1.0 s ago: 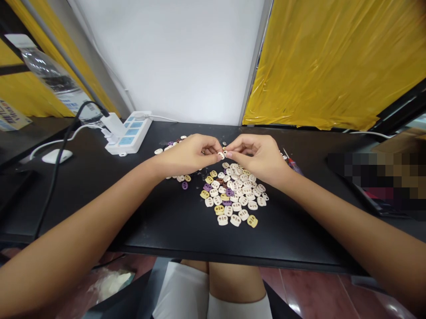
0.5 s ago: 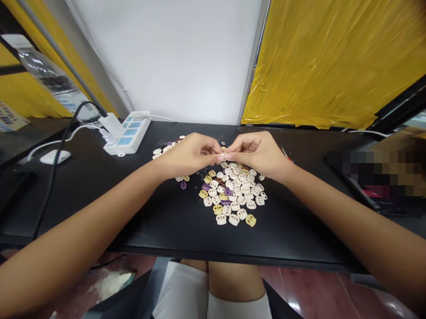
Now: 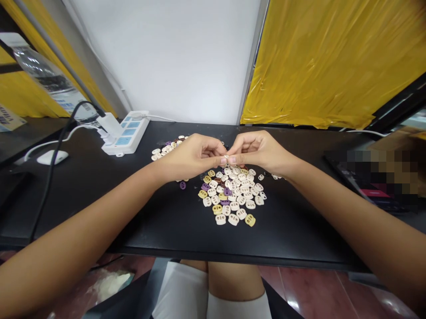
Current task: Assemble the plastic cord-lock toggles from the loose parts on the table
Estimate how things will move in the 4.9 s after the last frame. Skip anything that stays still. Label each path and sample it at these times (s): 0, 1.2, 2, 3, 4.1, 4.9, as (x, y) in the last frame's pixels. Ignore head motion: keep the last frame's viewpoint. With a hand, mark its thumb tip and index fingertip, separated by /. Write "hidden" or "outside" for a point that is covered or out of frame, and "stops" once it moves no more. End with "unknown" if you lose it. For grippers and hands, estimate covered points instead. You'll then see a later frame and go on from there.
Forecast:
left hand: (229, 163)/(226, 165) (223, 154)/(229, 152) (200, 153)/(204, 153) (187, 145)/(192, 143) (187, 146)/(188, 143) (209, 142)/(210, 141)
right hand: (228, 166)/(231, 157) (268, 154)/(269, 154) (274, 164)/(276, 164) (263, 147)/(263, 148) (274, 146)/(265, 147) (248, 150)/(248, 150)

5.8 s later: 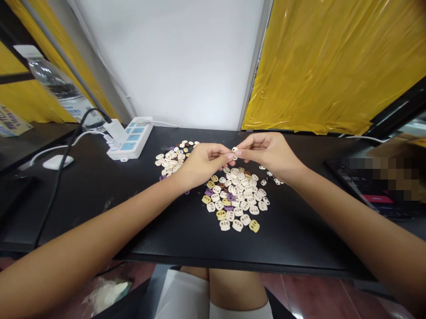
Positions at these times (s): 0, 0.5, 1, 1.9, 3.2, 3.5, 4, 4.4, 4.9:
cream cord-lock housing: (234, 157) (233, 153) (232, 159) (231, 169) hidden hidden hidden hidden hidden
small cream cord-lock plunger: (235, 150) (236, 149) (235, 157) (233, 169) hidden hidden hidden hidden hidden
cream cord-lock housing: hidden hidden hidden hidden hidden hidden hidden (197, 142) (225, 152)
left hand: (236, 156)/(236, 162) (234, 154)/(235, 158) (233, 160)/(232, 165) (231, 171)/(232, 175) (196, 153)/(201, 155) (179, 156)/(188, 155) (179, 160)/(184, 158) (198, 145)/(199, 143) (223, 151)/(227, 152)
right hand: (231, 157)/(237, 153) (235, 154)/(239, 155) (234, 164)/(238, 168) (236, 171)/(242, 176) (272, 156)/(271, 155) (271, 155)/(272, 155) (266, 147)/(264, 146) (259, 144)/(259, 143) (224, 167)/(230, 160)

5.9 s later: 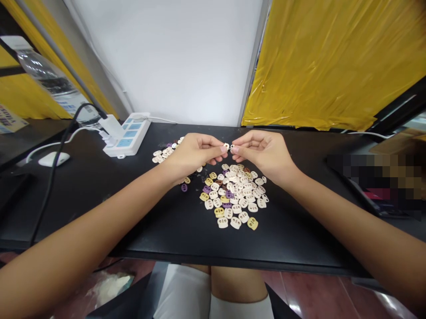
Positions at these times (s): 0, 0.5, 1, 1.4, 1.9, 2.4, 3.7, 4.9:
left hand: (230, 150)/(228, 153) (234, 153)/(228, 158) (231, 156)/(226, 162) (237, 153)/(228, 158) (233, 151)/(229, 158) (222, 151)/(225, 151) (186, 169)/(191, 169) (237, 158)/(234, 153)
right hand: (227, 150)/(234, 147) (226, 152)/(231, 148) (223, 157)/(232, 153) (230, 151)/(231, 145) (237, 142)/(237, 137) (281, 147)/(278, 147) (258, 143)/(257, 140) (228, 159)/(238, 151)

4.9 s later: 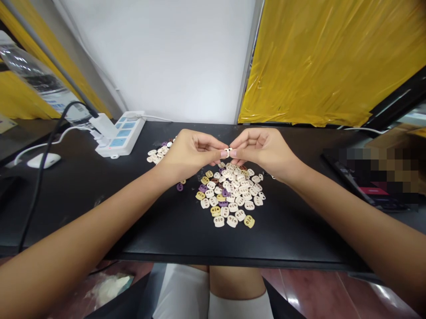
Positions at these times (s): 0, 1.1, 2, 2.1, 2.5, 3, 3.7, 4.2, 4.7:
cream cord-lock housing: hidden hidden hidden hidden hidden hidden (214, 157) (227, 154) (229, 151)
small cream cord-lock plunger: hidden hidden hidden hidden hidden hidden (234, 156) (229, 149) (229, 145)
left hand: (232, 156)/(229, 151) (236, 149)/(230, 146) (201, 150)/(209, 148) (190, 156)/(198, 155) (186, 167)/(194, 167) (191, 170)/(197, 168) (215, 163)/(215, 161) (233, 158)/(226, 156) (235, 156)/(226, 154)
right hand: (223, 157)/(233, 149) (230, 150)/(233, 145) (278, 152)/(272, 151) (279, 153)/(272, 154) (274, 148)/(273, 152) (257, 148)/(252, 153) (232, 155)/(227, 157) (228, 148)/(229, 150) (228, 145)/(231, 146)

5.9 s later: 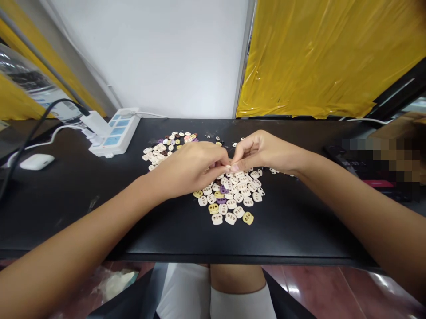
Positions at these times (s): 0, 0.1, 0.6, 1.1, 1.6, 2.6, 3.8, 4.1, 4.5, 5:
cream cord-lock housing: (228, 167) (227, 157) hidden hidden hidden hidden hidden hidden hidden hidden
small cream cord-lock plunger: (231, 167) (230, 157) hidden hidden hidden hidden hidden hidden hidden hidden
cream cord-lock housing: hidden hidden (200, 170) (200, 170) (199, 169) (215, 150) (219, 147) (220, 146) (221, 149) (225, 148)
purple and red screwdriver: (294, 166) (294, 166) (294, 166) (307, 162) (305, 157) stops
left hand: (228, 168)/(226, 171) (229, 161)/(226, 162) (214, 150)/(215, 155) (195, 169)/(198, 166) (195, 174)/(196, 172) (218, 158)/(219, 149) (223, 150)/(221, 143) (223, 150)/(222, 143) (225, 152)/(223, 145) (228, 151)/(226, 145)
right hand: (230, 171)/(234, 168) (231, 158)/(234, 158) (278, 144)/(274, 144) (287, 141)/(280, 141) (279, 148)/(277, 149) (222, 151)/(226, 151) (221, 151)/(228, 150) (222, 151)/(228, 152) (220, 153)/(229, 154) (228, 151)/(231, 152)

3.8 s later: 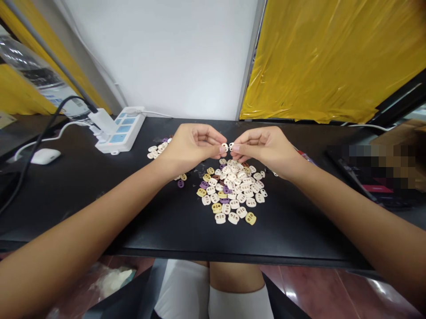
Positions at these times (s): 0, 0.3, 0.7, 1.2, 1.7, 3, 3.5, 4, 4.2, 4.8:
cream cord-lock housing: (224, 147) (225, 147) (226, 149) (230, 149) (222, 161) hidden hidden hidden hidden hidden
cream cord-lock housing: hidden hidden hidden hidden hidden hidden (202, 142) (209, 141) (212, 141) (225, 147)
small cream cord-lock plunger: hidden hidden hidden hidden hidden hidden hidden (257, 143) (257, 143) (233, 143)
left hand: (228, 151)/(226, 144) (227, 151)/(227, 143) (230, 152)/(227, 146) (233, 151)/(232, 146) (223, 156)/(225, 154) (186, 156)/(190, 155) (203, 146)/(207, 144) (206, 145)/(213, 144) (209, 148)/(215, 145) (229, 149)/(229, 148)
right hand: (226, 151)/(233, 151) (227, 151)/(233, 152) (224, 153)/(234, 155) (233, 152)/(236, 153) (238, 136)/(242, 141) (258, 160)/(264, 158) (263, 139)/(263, 139) (258, 140)/(254, 142) (259, 140)/(257, 142) (231, 145)/(235, 143)

